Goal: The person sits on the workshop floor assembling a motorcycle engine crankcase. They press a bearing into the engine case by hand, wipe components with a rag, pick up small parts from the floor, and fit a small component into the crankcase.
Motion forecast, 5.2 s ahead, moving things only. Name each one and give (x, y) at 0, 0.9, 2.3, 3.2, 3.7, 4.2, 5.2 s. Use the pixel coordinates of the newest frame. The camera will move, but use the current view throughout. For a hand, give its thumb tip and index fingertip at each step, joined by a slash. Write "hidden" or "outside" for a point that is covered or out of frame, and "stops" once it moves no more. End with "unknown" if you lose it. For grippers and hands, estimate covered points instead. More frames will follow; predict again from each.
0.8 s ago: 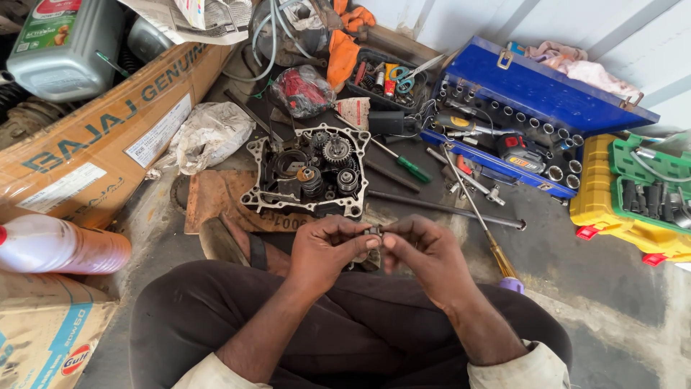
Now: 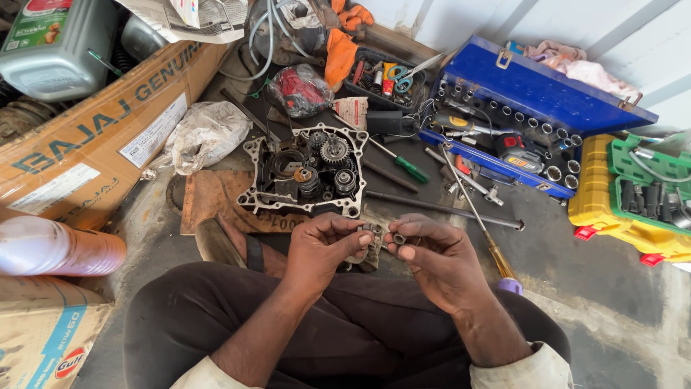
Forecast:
small dark metal ring bushing: (399, 239) (404, 234) (389, 233) (381, 234) hidden hidden hidden
left hand: (363, 236)/(362, 226) (364, 238)/(363, 230) (366, 245)/(364, 228) (364, 244)/(364, 229) (372, 252)/(372, 240) (369, 248)/(369, 242) (358, 231)/(359, 248)
right hand: (407, 252)/(405, 231) (420, 237)/(411, 224) (403, 233)/(396, 217) (385, 242)/(388, 231) (390, 235)/(391, 251) (386, 242)/(395, 260) (372, 253)/(381, 241)

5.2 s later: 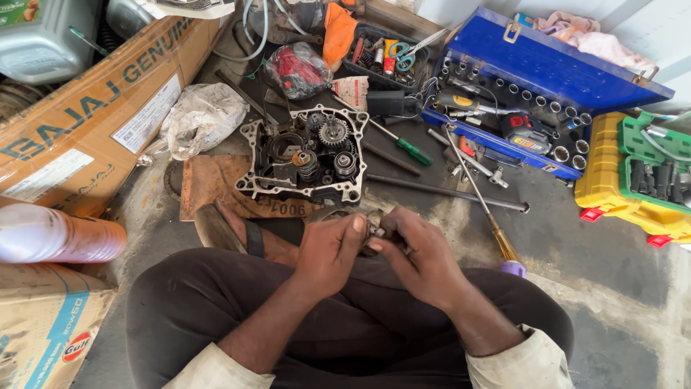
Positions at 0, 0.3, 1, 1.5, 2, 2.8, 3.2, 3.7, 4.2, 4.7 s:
left hand: (361, 219)/(362, 235) (362, 219)/(369, 227) (359, 211)/(363, 230) (363, 219)/(366, 220) (360, 212)/(372, 215) (366, 221)/(366, 225) (369, 222)/(362, 231) (371, 223)/(368, 218) (377, 231)/(375, 207) (365, 219)/(361, 218)
right hand: (375, 241)/(385, 228) (378, 241)/(378, 220) (380, 236)/(381, 218) (377, 237)/(379, 219) (378, 236)/(380, 221) (375, 229)/(376, 224) (380, 223)/(380, 231) (384, 223)/(378, 231) (391, 218)/(382, 228) (378, 231)/(379, 219)

